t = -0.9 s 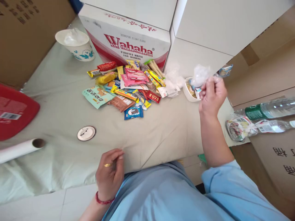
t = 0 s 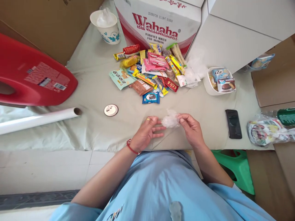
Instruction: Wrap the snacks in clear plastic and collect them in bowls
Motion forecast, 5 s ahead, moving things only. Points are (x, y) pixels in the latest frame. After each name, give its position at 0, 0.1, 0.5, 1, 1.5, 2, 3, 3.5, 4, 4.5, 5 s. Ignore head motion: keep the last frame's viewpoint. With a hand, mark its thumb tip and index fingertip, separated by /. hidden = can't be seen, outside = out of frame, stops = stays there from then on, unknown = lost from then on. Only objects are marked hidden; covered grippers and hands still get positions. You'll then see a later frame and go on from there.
clear plastic wrap sheet: (171, 120) (168, 122) (173, 119) (184, 132) (181, 132) (163, 126) (157, 128) (162, 129) stops
pink snack packets: (156, 63) (156, 63) (156, 63) (156, 63) (156, 63) (156, 63) (156, 63) (156, 63) (156, 63) (152, 59) (199, 101)
left hand: (159, 120)/(159, 120) (167, 124)/(163, 118) (157, 122)/(156, 126) (172, 121)/(172, 125) (174, 124)/(170, 124) (156, 114)/(160, 119) (132, 123)/(125, 116) (158, 129)/(159, 117) (147, 123)/(148, 111) stops
right hand: (181, 119)/(177, 120) (180, 119)/(177, 120) (190, 113)/(190, 114) (188, 113)/(186, 114) (187, 114)/(186, 115) (174, 129)/(171, 122) (175, 114)/(176, 114) (186, 99)/(182, 91) (187, 107)/(183, 105) (152, 66)/(152, 54) (202, 100)/(196, 96)

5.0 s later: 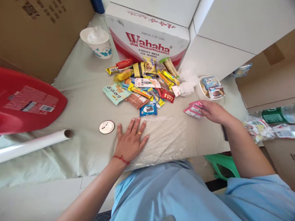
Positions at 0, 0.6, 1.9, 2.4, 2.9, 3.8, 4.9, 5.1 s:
clear plastic wrap sheet: (161, 141) (161, 141) (161, 141) (161, 141) (161, 141) (161, 136) (156, 130) (163, 129)
pink snack packets: (195, 109) (199, 107) (171, 130) (159, 132) (159, 131) (164, 132) (162, 129) (165, 129)
left hand: (147, 135)/(146, 122) (148, 135)/(148, 122) (150, 135)/(148, 123) (149, 135)/(148, 123) (148, 135)/(147, 123) (140, 148)/(140, 147) (163, 140)/(168, 133) (149, 144)/(156, 140)
right hand: (197, 109)/(192, 104) (201, 109)/(200, 102) (172, 137)/(168, 123) (161, 140)/(155, 126) (161, 139)/(158, 125) (185, 144)/(181, 145) (163, 130)/(157, 130) (166, 136)/(157, 136)

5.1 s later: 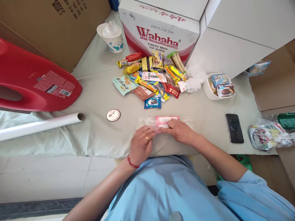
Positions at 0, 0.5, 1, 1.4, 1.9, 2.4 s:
clear plastic wrap sheet: (165, 123) (169, 125) (173, 123) (170, 124) (159, 121) (161, 120)
pink snack packets: (166, 123) (166, 124) (168, 122) (166, 124) (159, 121) (161, 120)
left hand: (150, 135)/(157, 132) (151, 127)/(148, 121) (166, 130)/(169, 124) (166, 135)/(169, 124) (164, 139)/(168, 130) (136, 135)/(143, 134)
right hand: (167, 130)/(159, 130) (167, 139)/(160, 129) (173, 136)/(166, 132) (182, 122)/(183, 122) (165, 121)/(164, 122) (152, 132)/(158, 117)

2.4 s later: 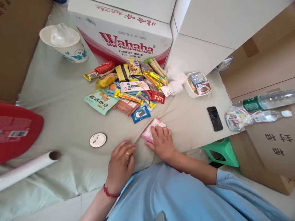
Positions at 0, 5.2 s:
clear plastic wrap sheet: (153, 130) (198, 81)
pink snack packets: (153, 130) (200, 79)
paper bowl with blue leaf print: (65, 45) (73, 47)
left hand: (131, 154)/(137, 150) (75, 45)/(69, 48)
right hand: (146, 144)/(149, 128) (180, 113)/(176, 112)

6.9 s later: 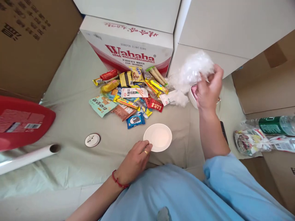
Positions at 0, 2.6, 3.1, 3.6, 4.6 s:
crumpled wad of clear plastic: (195, 67) (171, 76) stops
clear plastic wrap sheet: (182, 99) (182, 99) (184, 102) (145, 140) (154, 126)

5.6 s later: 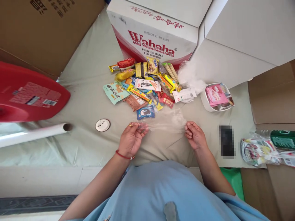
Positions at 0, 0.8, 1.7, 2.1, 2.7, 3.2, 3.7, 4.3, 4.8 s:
clear plastic wrap sheet: (168, 122) (148, 134) (161, 134) (160, 140) (170, 138) stops
white snack packet with barcode: (184, 95) (184, 95) (184, 95) (184, 95) (184, 95) (183, 95) (143, 84) (177, 104) (184, 86)
white snack packet with black lettering: (148, 85) (148, 85) (148, 85) (148, 85) (148, 85) (148, 85) (146, 87) (170, 109) (176, 92)
small light blue snack packet: hidden hidden hidden hidden hidden hidden hidden (169, 122) (177, 102)
left hand: (141, 123)/(137, 126) (119, 133)/(113, 133) (149, 141)/(142, 144) (123, 138)/(119, 141) (154, 138)/(156, 127) stops
right hand: (186, 124)/(187, 126) (165, 135)/(164, 138) (176, 126)/(175, 128) (182, 129)/(181, 132) (194, 118)/(192, 117) (185, 101)/(183, 89) (150, 88)/(148, 78) (176, 113)/(174, 111) (181, 98)/(180, 95)

